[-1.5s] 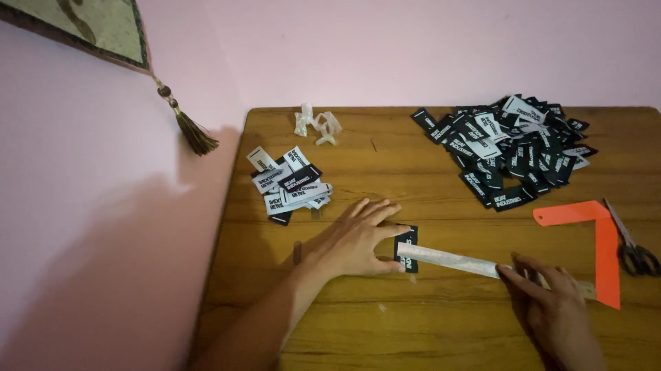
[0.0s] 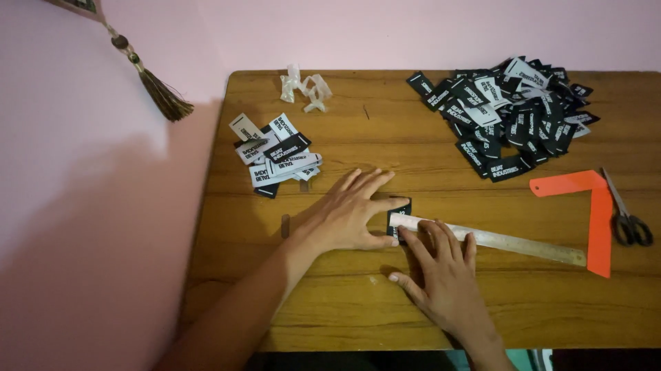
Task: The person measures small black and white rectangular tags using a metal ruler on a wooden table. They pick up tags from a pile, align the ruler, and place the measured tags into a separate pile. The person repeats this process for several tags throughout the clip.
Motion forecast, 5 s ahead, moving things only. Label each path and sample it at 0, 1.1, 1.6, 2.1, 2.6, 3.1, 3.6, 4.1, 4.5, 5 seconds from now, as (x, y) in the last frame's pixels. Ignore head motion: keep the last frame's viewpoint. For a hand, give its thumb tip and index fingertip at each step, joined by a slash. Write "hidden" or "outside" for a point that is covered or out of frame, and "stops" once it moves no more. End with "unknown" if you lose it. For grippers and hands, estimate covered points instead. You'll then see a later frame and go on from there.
black tag with white lettering: (400, 221) (399, 220) (400, 218) (392, 202) (385, 174) (449, 132) hidden hidden hidden hidden
black tag with white lettering: (287, 148) (287, 148) (287, 148) (287, 148) (287, 148) (287, 148) (292, 148) (351, 163) (375, 175) (376, 183)
left hand: (397, 246)/(407, 202) (397, 244)/(404, 196) (400, 236)/(404, 194) (376, 189)/(371, 192) (369, 174)/(369, 161) (299, 146)/(291, 125) (293, 147)/(290, 131) (343, 156)/(326, 154) (373, 183)/(371, 175) (372, 193)/(375, 171)
right hand: (392, 274)/(402, 227) (391, 273)/(400, 227) (391, 273)/(400, 227) (393, 273)/(416, 226) (388, 194)/(392, 150) (464, 130)/(454, 120) (439, 138)/(448, 105) (396, 165)/(385, 154) (388, 164)/(387, 162) (399, 155)/(399, 151)

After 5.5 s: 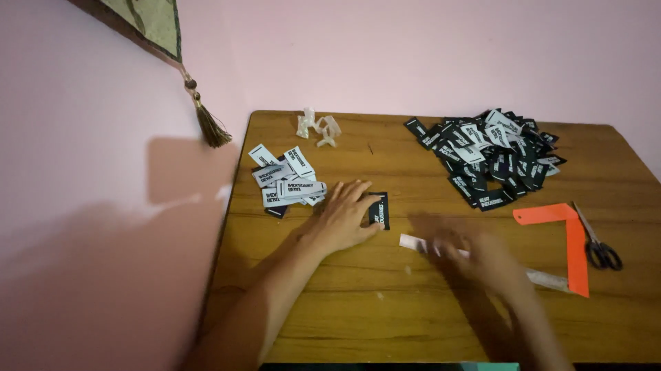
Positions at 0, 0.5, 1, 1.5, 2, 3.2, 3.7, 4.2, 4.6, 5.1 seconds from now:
metal ruler: (483, 261) (492, 315) (486, 320) (474, 293) (475, 285) stops
black tag with white lettering: (378, 210) (383, 216) (374, 214) (376, 217) (372, 203) (378, 193) (371, 208) (372, 210) (375, 217) (375, 201)
left hand: (383, 229)/(382, 200) (379, 212)/(382, 196) (376, 226)/(394, 204) (384, 220)/(383, 218) (380, 208)/(374, 185) (362, 182)/(362, 173) (387, 202)/(382, 187) (379, 200)/(379, 197) (382, 204)/(384, 205) (378, 191)/(379, 200)
right hand: (438, 243)/(429, 229) (452, 366)/(452, 311) outside/(443, 313) (440, 338)/(442, 290) (386, 216)/(384, 199) (400, 186)/(400, 183) (388, 199)/(395, 183) (400, 185)/(393, 181) (387, 197)/(389, 199) (391, 191)/(389, 189)

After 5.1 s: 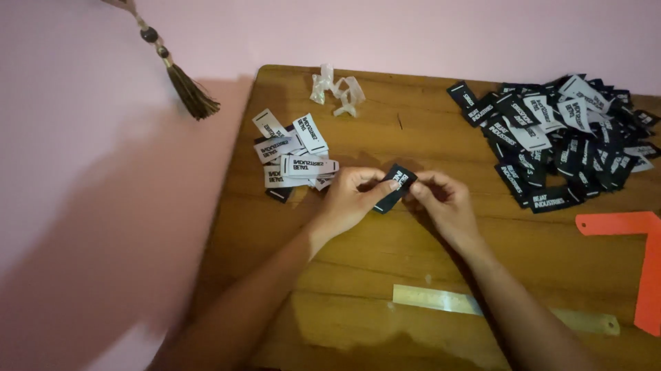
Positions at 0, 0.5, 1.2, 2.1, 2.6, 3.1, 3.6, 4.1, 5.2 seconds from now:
black tag with white lettering: (393, 189) (412, 177) (436, 170) (390, 202) (387, 206) (383, 202) (384, 197) (380, 196) (409, 195)
left hand: (398, 183)/(397, 194) (397, 185)/(398, 201) (388, 174)/(387, 183) (385, 171)/(386, 175) (397, 178)/(392, 185) (395, 174)/(391, 180) (381, 165)/(378, 176) (380, 162)/(375, 171) (404, 209)/(401, 160)
right hand: (416, 180)/(413, 177) (443, 165)/(438, 166) (464, 155)/(462, 160) (386, 216)/(395, 226) (379, 228)/(387, 229) (379, 226)/(386, 229) (388, 223)/(393, 227) (391, 216)/(395, 234) (401, 188)/(406, 185)

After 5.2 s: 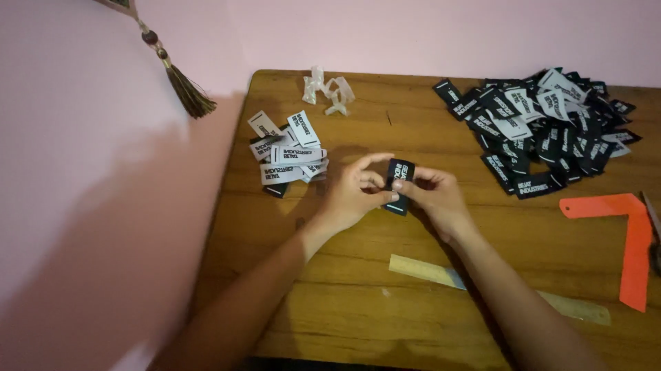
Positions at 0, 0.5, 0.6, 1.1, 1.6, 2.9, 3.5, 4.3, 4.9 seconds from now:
metal ruler: (497, 289) (497, 289) (497, 289) (497, 289) (518, 342) (496, 320) stops
black tag with white lettering: (398, 187) (400, 190) (400, 190) (406, 217) (404, 230) (410, 254) stops
left hand: (394, 200)/(390, 154) (396, 207)/(393, 157) (393, 201)/(383, 165) (402, 227)/(413, 205) (401, 255)/(413, 216) (404, 277)/(424, 232) (405, 278)/(423, 230) (402, 249)/(420, 235) (405, 262)/(427, 221)
right hand: (390, 180)/(395, 177) (411, 162)/(410, 159) (427, 156)/(429, 145) (474, 305)/(472, 269) outside/(530, 348) (501, 341)/(490, 313) stops

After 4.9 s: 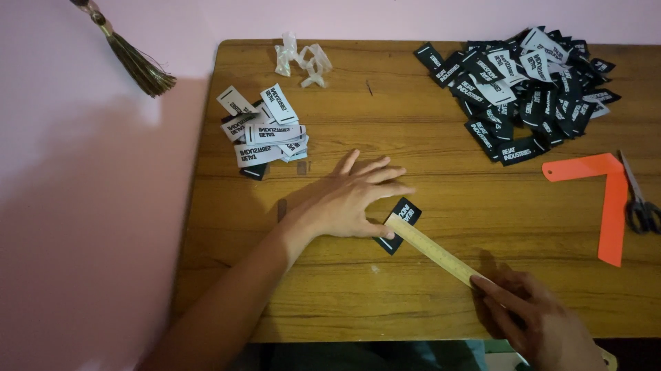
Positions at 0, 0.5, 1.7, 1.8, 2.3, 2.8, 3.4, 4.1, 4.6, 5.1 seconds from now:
metal ruler: (487, 286) (493, 277) (497, 270) (498, 270) (523, 273) (481, 287) (474, 299) (471, 306) (473, 303) (475, 302)
left hand: (394, 236)/(414, 193) (394, 239)/(412, 187) (393, 245)/(411, 201) (392, 245)/(410, 198) (388, 224)/(406, 205) (387, 212)/(405, 209) (387, 216)/(404, 209) (388, 222)/(403, 210) stops
right hand: (490, 306)/(475, 277) (494, 297)/(480, 269) (498, 290)/(484, 265) (500, 287)/(485, 261) (530, 297)/(523, 270) (488, 307)/(476, 281) (486, 320)/(469, 292) stops

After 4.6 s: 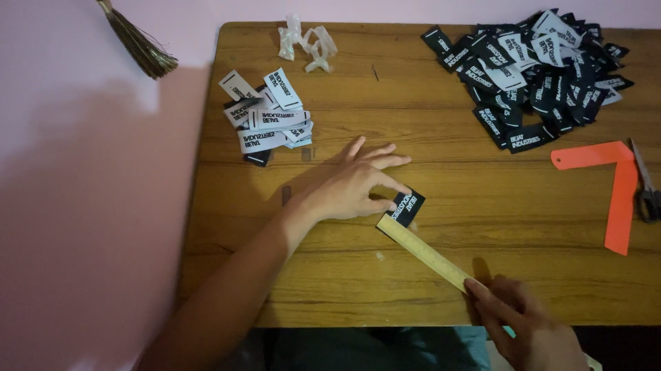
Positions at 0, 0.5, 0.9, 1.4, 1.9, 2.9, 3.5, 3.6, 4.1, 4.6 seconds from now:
metal ruler: (478, 291) (480, 290) (483, 291) (486, 284) (476, 292) (484, 270) (492, 257) stops
black tag with white lettering: (400, 214) (401, 215) (401, 214) (402, 217) (402, 215) (391, 220) (390, 223) stops
left hand: (394, 208)/(409, 197) (395, 209)/(410, 198) (391, 220)/(416, 192) (392, 240)/(417, 195) (400, 225)/(417, 190) (384, 249)/(409, 159) (384, 251)/(411, 167) (383, 252)/(411, 166) (390, 223)/(410, 171) (396, 220)/(409, 170)
right hand: (484, 314)/(471, 283) (488, 311)/(472, 282) (488, 311)/(471, 283) (491, 303)/(476, 277) (486, 313)/(470, 284) (484, 291)/(476, 265) (492, 271)/(483, 250) (494, 271)/(483, 250) (491, 270)/(481, 250) (488, 270)/(479, 253)

